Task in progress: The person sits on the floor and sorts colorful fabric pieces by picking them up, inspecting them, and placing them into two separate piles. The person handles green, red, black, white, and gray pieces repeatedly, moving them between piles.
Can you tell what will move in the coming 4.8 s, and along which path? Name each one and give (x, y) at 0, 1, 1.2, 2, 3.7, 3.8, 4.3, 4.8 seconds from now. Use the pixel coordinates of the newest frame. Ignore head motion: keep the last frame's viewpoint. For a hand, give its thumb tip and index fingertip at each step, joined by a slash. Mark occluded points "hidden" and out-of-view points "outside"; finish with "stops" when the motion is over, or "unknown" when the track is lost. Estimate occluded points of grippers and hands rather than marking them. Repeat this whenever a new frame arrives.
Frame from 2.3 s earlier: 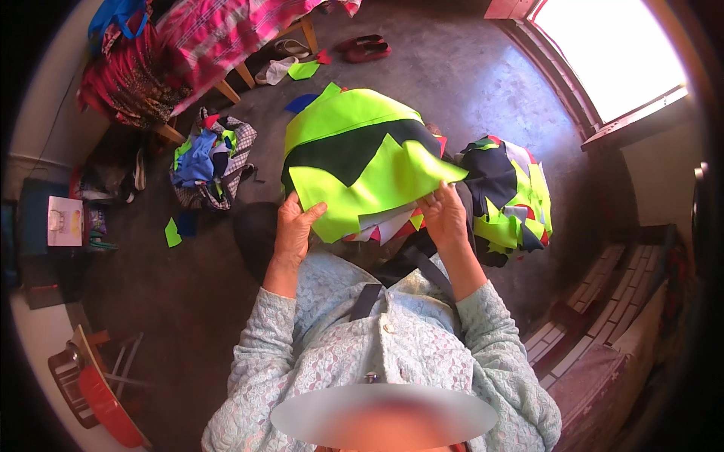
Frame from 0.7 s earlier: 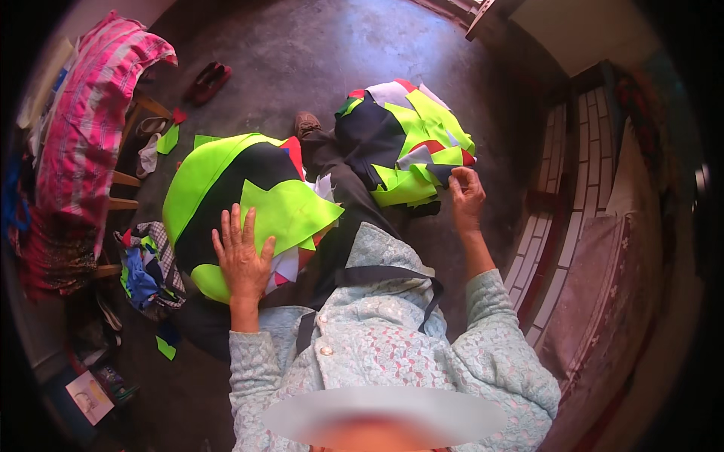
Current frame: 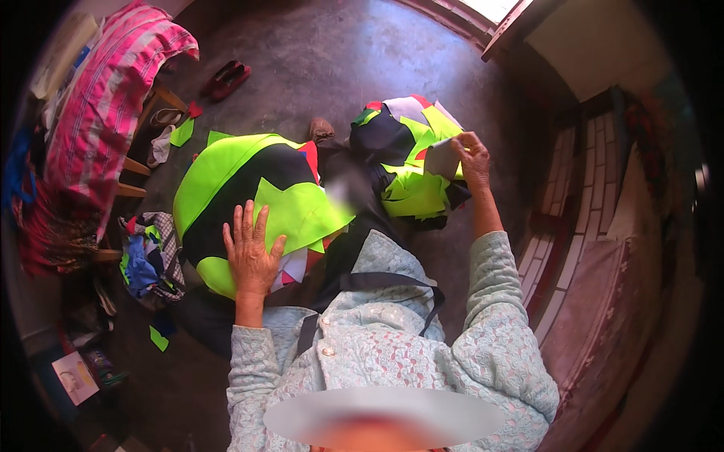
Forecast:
gray fabric piece: (442, 159) (427, 198) (433, 218) stops
neon green fabric piece: (436, 163) (436, 163) (427, 153) (444, 172) (449, 176) (450, 175) (474, 171) (439, 171)
right hand: (449, 143)/(453, 142) (434, 200)/(437, 198) (439, 170)/(445, 154) (445, 190)/(439, 182) (444, 199)/(449, 194) (443, 187)/(453, 178) (488, 173)/(487, 170) (471, 172)/(457, 156)

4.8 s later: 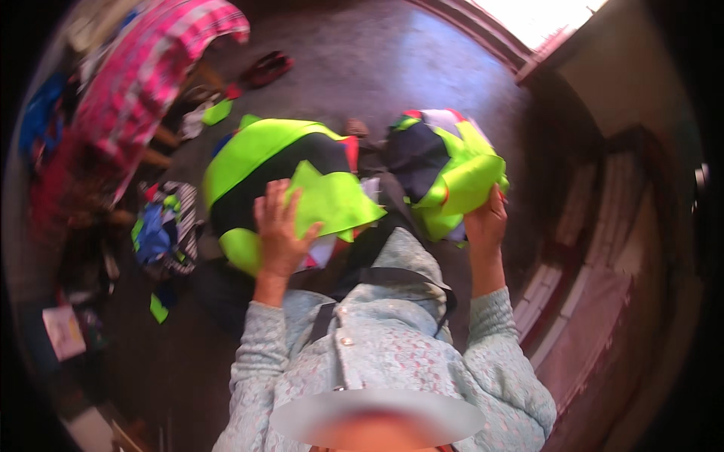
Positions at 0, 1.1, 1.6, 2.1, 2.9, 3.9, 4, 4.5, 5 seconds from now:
jagged neon green fabric piece: (331, 201) (318, 204) (328, 202) (316, 219) stops
neon green fabric piece: (469, 183) (244, 231) (259, 242) stops
red fabric piece: (467, 185) (467, 185) (467, 185) (475, 188) (488, 189) (292, 115) (267, 143) (282, 173) (291, 168)
left hand: (320, 224)/(302, 192) (230, 225)/(211, 203) (266, 194)/(248, 171) unknown
right hand: (499, 188)/(488, 171) (397, 209)/(387, 193) (405, 207)/(397, 201) (443, 186)/(472, 181) (480, 189)/(478, 186) (379, 100)/(345, 83) (352, 110)/(322, 103) (340, 126)/(354, 92) (276, 189)/(273, 153)

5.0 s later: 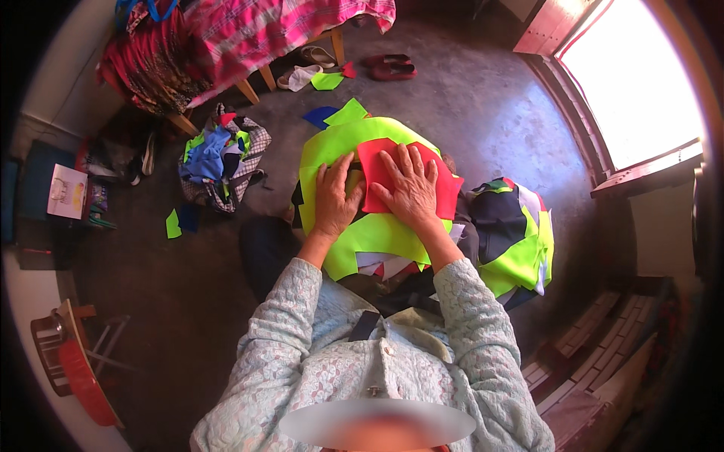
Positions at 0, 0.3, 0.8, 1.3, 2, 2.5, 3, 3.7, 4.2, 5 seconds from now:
left hand: (364, 181)/(350, 153) (341, 154)/(331, 138) (374, 181)/(369, 153) (367, 184)/(365, 154) (381, 180)/(374, 153) (384, 181)/(375, 154) (380, 191)/(373, 159) (383, 208)/(377, 174) unknown
right hand: (373, 186)/(386, 152) (374, 185)/(386, 150) (377, 181)/(385, 152) (380, 171)/(392, 143) (381, 171)/(392, 144) (384, 159)/(394, 133) (386, 164)/(395, 142) (380, 174)/(389, 147) (383, 183)/(388, 158) (383, 184)/(388, 157)

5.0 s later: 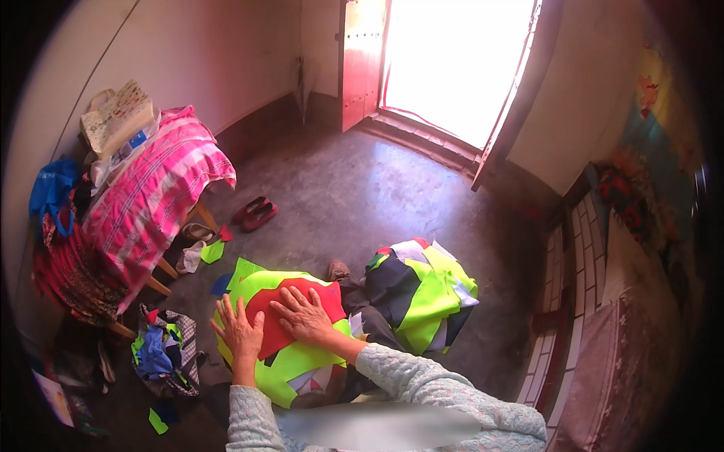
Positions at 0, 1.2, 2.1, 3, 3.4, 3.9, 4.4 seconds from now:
pointed neon green fabric piece: (431, 295) (431, 295) (431, 295) (430, 288) (434, 289) (450, 330) (435, 293)
right hand: (283, 321)/(274, 300) (267, 312)/(265, 283) (413, 297)/(425, 291) (418, 294)/(431, 300) (424, 292)/(430, 294) (461, 337)/(459, 340) (452, 295)/(448, 288)

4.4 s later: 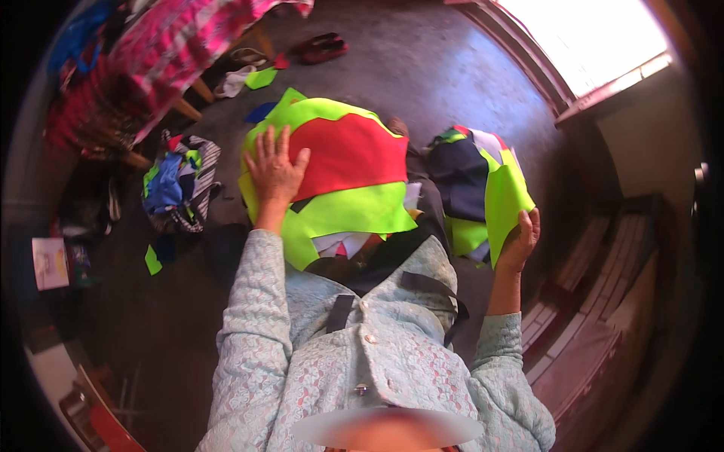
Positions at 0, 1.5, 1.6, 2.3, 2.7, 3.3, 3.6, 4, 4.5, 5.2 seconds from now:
pointed neon green fabric piece: (507, 201) (274, 142) (272, 138) (289, 141) stops
long black fabric piece: hidden hidden hidden hidden hidden (481, 209) (486, 209) (472, 225) (463, 218) (463, 218)
left hand: (305, 151)/(284, 127) (266, 153)/(249, 130) (270, 150)/(255, 128) (284, 150)/(272, 129) stops
right hand: (522, 213)/(521, 203) (292, 182)/(284, 157) (291, 182)/(283, 156) (452, 195)/(451, 186) (487, 203)/(495, 193) (481, 189)/(487, 180) (490, 205)/(495, 201) (480, 247)/(483, 241) (484, 216)/(488, 209) (502, 185)/(505, 179)

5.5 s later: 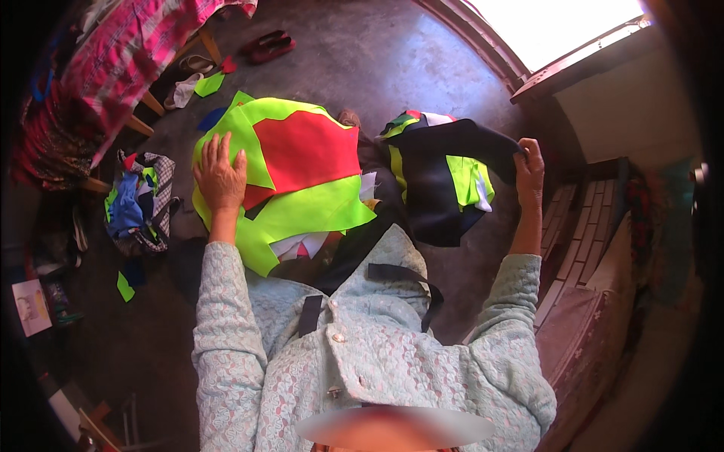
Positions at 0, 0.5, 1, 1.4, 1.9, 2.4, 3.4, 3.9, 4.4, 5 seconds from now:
long black fabric piece: (458, 138) (415, 53) (292, 49) (302, 143) (294, 162) (302, 176) (295, 173) stops
right hand: (514, 151)/(515, 146) (458, 20)/(439, 9) (359, 36)/(351, 29) (341, 173)/(341, 166) (319, 206)/(311, 198) (321, 244)/(317, 252) (267, 216)/(258, 178) (405, 194)/(408, 178) (445, 233)/(458, 228) (485, 220)/(480, 207)

